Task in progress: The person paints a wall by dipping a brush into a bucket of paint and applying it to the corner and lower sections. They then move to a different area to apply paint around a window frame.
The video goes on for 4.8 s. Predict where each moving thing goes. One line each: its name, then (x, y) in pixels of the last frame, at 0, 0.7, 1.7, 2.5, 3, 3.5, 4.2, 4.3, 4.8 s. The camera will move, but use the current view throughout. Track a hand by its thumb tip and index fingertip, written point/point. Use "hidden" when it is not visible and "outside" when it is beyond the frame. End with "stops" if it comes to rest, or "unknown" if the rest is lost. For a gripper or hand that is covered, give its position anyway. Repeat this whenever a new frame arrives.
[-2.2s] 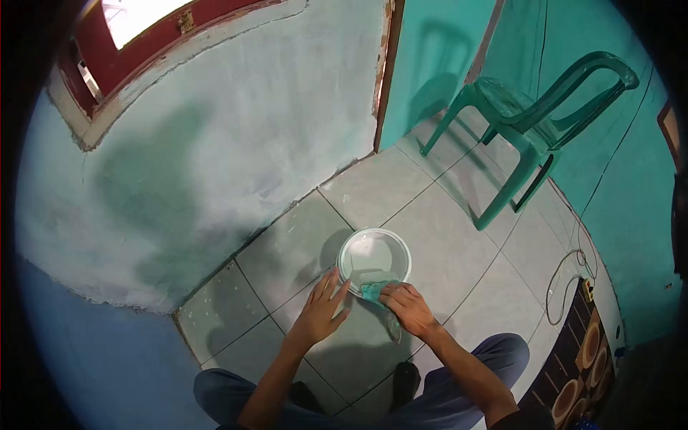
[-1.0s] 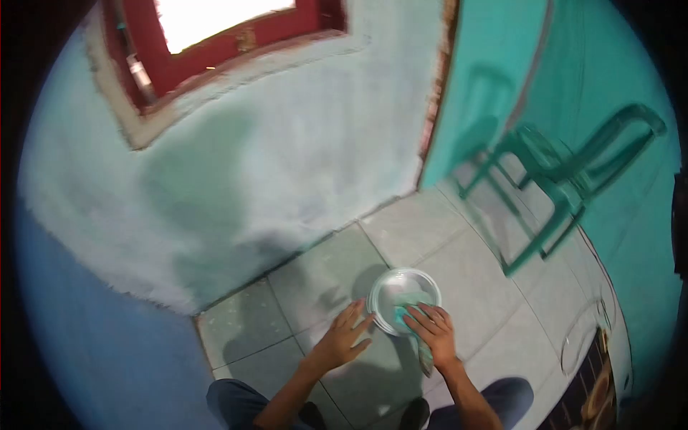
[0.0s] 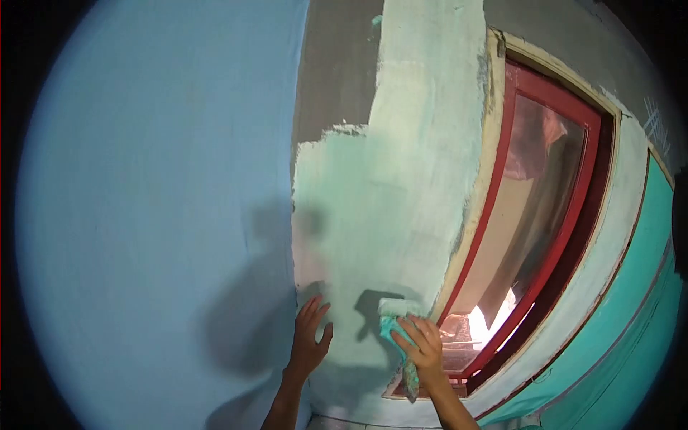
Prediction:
wide paintbrush with teal handle: (399, 331) (412, 233) (415, 221) (437, 217) (397, 329) (390, 337) (425, 173) (422, 202) (369, 299)
left hand: (330, 323)/(328, 302) (348, 267)/(345, 235) (355, 261)/(354, 233) (352, 284)/(355, 259) (351, 291)/(355, 265) (350, 295)/(353, 269) (360, 264)/(361, 234) (357, 270)/(358, 241) (329, 281)/(332, 259)
right hand: (400, 344)/(390, 328) (417, 251)/(402, 229) (422, 237)/(404, 213) (444, 228)/(430, 205) (404, 331)/(394, 316) (397, 341)/(384, 326) (434, 187)/(412, 162) (429, 210)/(417, 185) (371, 307)/(371, 286)

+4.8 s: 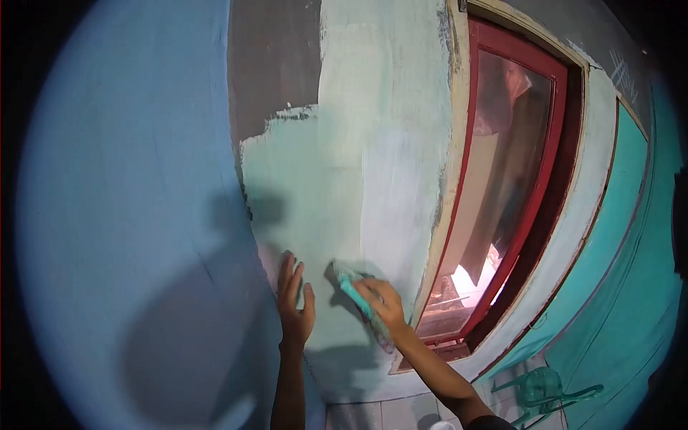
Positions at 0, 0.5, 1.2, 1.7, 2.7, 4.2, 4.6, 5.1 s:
wide paintbrush with teal handle: (357, 295) (371, 253) (346, 262) (385, 300) (390, 318) (396, 304) (404, 275) (401, 288)
left hand: (309, 284)/(307, 260) (294, 284)/(291, 263) (297, 284)/(292, 260) (324, 278)/(319, 253) (346, 301)/(342, 275) (354, 288)/(346, 258) stops
right hand: (360, 301)/(355, 280) (372, 251)/(378, 233) (346, 267)/(338, 245) (390, 300)/(370, 289) (395, 321)/(380, 307) (402, 306)/(387, 291) (417, 279)/(395, 266) (405, 296)/(393, 276)

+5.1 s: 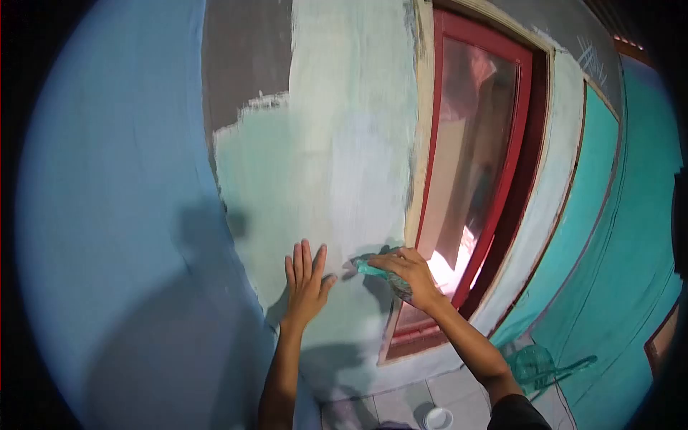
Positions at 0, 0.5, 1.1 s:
wide paintbrush with teal handle: (381, 270) (369, 116) (366, 326)
left hand: (333, 275)/(321, 245) (319, 199)/(307, 166) (322, 269)/(312, 242)
right hand: (385, 277)/(372, 258) (379, 122)/(360, 96) (371, 328)/(357, 318)

